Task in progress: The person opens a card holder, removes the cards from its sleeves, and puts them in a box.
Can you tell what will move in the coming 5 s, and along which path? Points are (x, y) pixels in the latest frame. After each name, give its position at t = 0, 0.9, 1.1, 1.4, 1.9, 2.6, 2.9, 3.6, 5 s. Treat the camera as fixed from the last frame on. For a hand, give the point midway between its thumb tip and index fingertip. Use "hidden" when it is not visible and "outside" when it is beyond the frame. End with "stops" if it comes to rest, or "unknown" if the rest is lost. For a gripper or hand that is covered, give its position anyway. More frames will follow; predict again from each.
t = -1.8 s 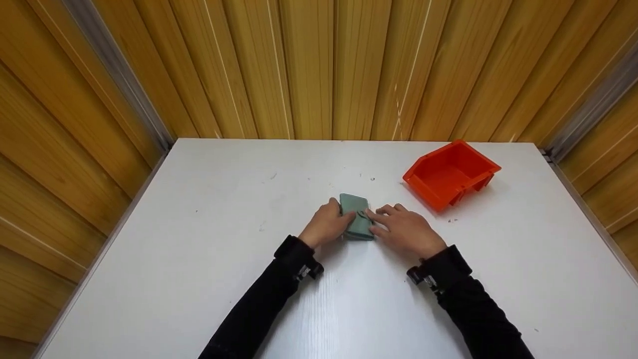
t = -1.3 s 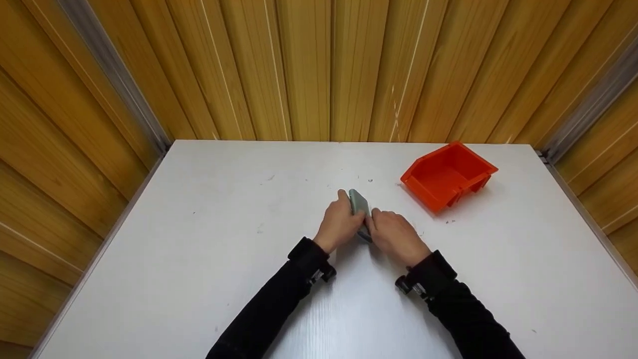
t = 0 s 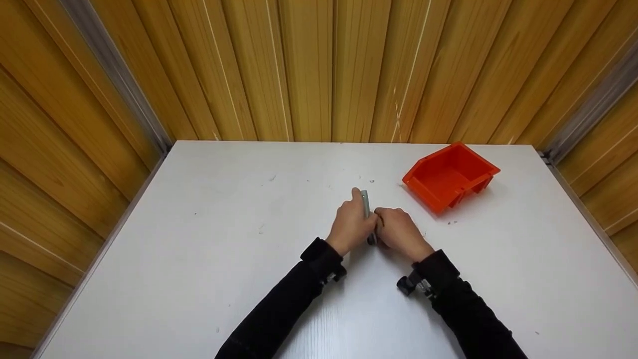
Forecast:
mint green card holder: (368, 214) (365, 219) (356, 224) (359, 221) (351, 227) (335, 228) (338, 229) (346, 230) (347, 231)
left hand: (373, 210) (361, 207) (349, 211) (367, 217) (347, 202) (321, 222) (330, 229) (347, 227) (354, 228)
right hand: (381, 227) (392, 226) (393, 227) (393, 228) (393, 228) (392, 224) (363, 230) (369, 230) (368, 229)

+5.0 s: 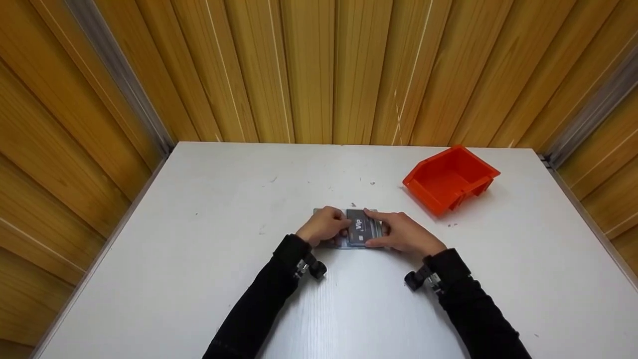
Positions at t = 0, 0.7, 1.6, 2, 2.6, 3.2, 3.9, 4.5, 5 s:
black VIP card: (359, 226) (357, 225) (347, 226) (341, 225) (335, 222) (334, 207) (336, 201) (355, 214) (362, 214)
left hand: (354, 229) (352, 229) (341, 229) (336, 228) (329, 224) (329, 211) (330, 206) (350, 217) (356, 222)
right hand: (369, 231) (369, 231) (369, 232) (369, 231) (369, 232) (369, 232) (370, 229) (363, 216) (370, 214)

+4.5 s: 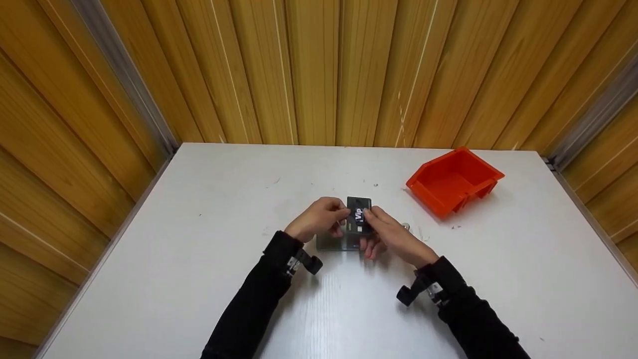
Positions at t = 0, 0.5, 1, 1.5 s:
black VIP card: (359, 215) (365, 216) (404, 193) (451, 177)
right hand: (367, 218) (373, 216) (413, 192) (461, 182)

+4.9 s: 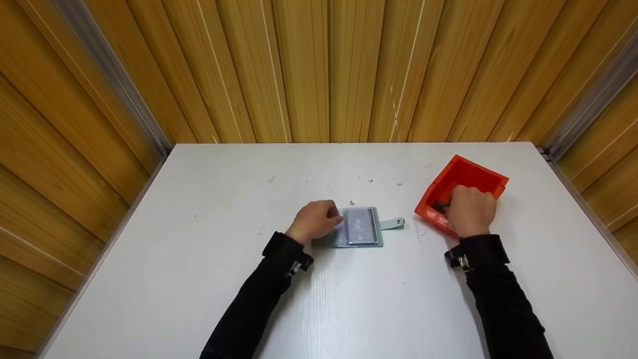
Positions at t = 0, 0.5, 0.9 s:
right hand: (458, 211) (457, 206) (429, 175)

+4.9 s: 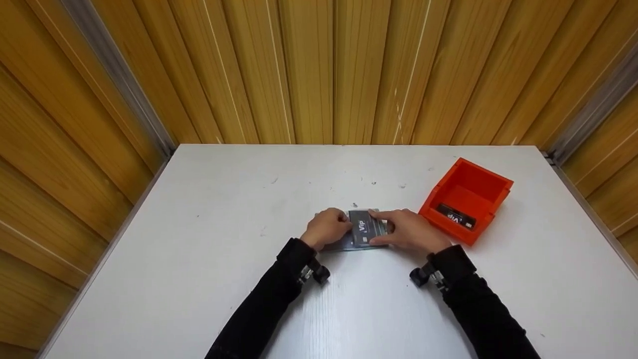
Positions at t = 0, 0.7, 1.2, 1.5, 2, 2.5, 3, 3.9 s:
black VIP card: (362, 227) (359, 227) (338, 220) (333, 206) (335, 203) (344, 205) (359, 216) (413, 185)
left hand: (355, 230) (352, 230) (332, 221) (326, 210) (329, 206) (338, 210) (353, 222) (346, 229)
right hand: (374, 232) (374, 232) (374, 232) (374, 232) (374, 232) (368, 210) (364, 214) (426, 184)

